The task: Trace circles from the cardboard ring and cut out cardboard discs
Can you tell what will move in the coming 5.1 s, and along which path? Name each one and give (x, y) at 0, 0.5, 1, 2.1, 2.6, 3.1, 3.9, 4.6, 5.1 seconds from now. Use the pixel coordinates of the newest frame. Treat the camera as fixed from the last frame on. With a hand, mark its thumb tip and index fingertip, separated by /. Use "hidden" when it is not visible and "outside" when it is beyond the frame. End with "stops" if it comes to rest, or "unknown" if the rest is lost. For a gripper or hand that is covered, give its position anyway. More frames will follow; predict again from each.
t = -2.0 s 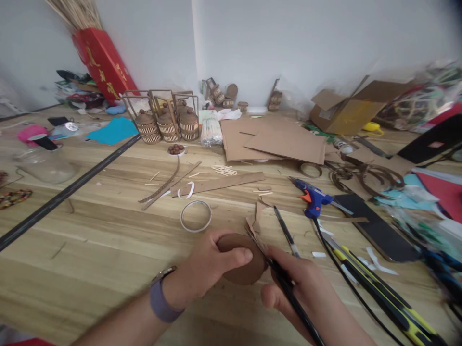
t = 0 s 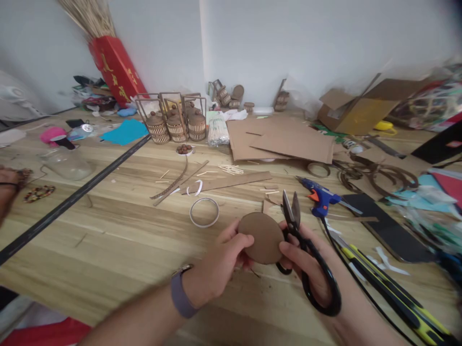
brown cardboard disc: (261, 237) (252, 228) (255, 234) (243, 242) (246, 245) (245, 246) (245, 247) (248, 251) (247, 251)
black scissors: (300, 242) (298, 237) (294, 240) (279, 258) (279, 260) (279, 263) (287, 257) (282, 267) (281, 267)
left hand: (255, 239)/(258, 232) (257, 237)/(253, 217) (257, 240)/(257, 226) (258, 244)/(257, 241) (260, 246)/(255, 242) (259, 247)/(254, 243) (259, 245)/(256, 246) (264, 259)/(255, 260) (263, 264)/(252, 263)
right hand: (270, 241)/(274, 231) (274, 231)/(277, 224) (274, 236)/(275, 225) (259, 276)/(262, 246) (255, 276)/(261, 252) (256, 276)/(262, 259) (266, 271)/(265, 256) (261, 293)/(261, 266) (256, 289)/(265, 274)

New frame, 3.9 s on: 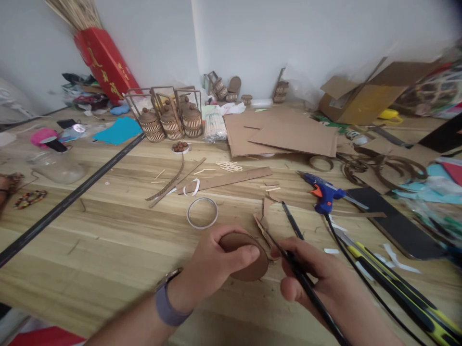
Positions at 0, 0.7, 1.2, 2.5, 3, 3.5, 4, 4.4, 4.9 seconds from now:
brown cardboard disc: (244, 257) (248, 259) (247, 259) (244, 260) (243, 259) (242, 264) (183, 249) stops
black scissors: (292, 262) (286, 272) (285, 272) (285, 277) (283, 276) (292, 258) (278, 249) (316, 219) (331, 221)
white-edged cardboard ring: (202, 212) (202, 212) (202, 212) (202, 212) (202, 212) (202, 212) (202, 212) (192, 204) (189, 205)
left hand: (261, 250)/(257, 250) (266, 265)/(256, 265) (265, 270)/(253, 268) (262, 279)/(242, 270) (256, 276)/(240, 269) (254, 262)/(249, 255) (196, 230)/(198, 223) (194, 217)/(197, 221) (257, 240)/(247, 202)
right hand: (268, 280)/(267, 259) (263, 299)/(263, 270) (258, 297)/(267, 279) (264, 305)/(275, 297) (256, 297)/(274, 293) (264, 256)/(272, 254) (265, 259)/(268, 246) (306, 220)/(309, 208) (296, 227)/(294, 223)

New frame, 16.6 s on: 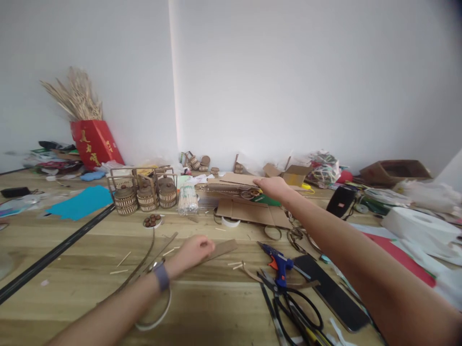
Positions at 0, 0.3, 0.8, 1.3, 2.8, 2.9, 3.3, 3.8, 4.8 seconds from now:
black pen: (273, 314) (273, 314) (273, 314) (273, 314) (273, 314) (273, 314) (273, 314) (273, 314) (270, 265)
creased cardboard sheet: (253, 212) (253, 212) (254, 213) (250, 210) hidden hidden outside outside outside
stack of cardboard sheets: (235, 182) (233, 180) (235, 175) (232, 179) (238, 211) stops

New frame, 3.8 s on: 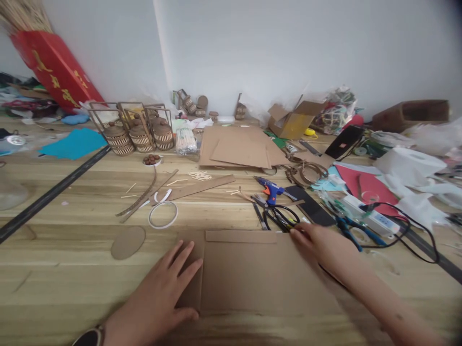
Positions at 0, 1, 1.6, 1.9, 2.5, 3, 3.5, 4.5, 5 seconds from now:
black pen: (259, 216) (265, 190) (228, 221) (230, 244) (230, 249) stops
creased cardboard sheet: (253, 272) (240, 260) stops
left hand: (189, 315)/(201, 263) (206, 304)/(204, 255) (199, 301)/(215, 256) (200, 302)/(216, 259) (208, 229)/(208, 232) (208, 230)/(207, 233) (207, 235)/(211, 227) (208, 235)/(209, 230) (207, 236)/(213, 228)
right hand: (292, 229)/(292, 234) (265, 200)/(267, 201) (234, 228)/(232, 221) (233, 228)/(232, 226) (235, 227)/(230, 225) (235, 227)/(230, 225) (231, 228)/(230, 223) stops

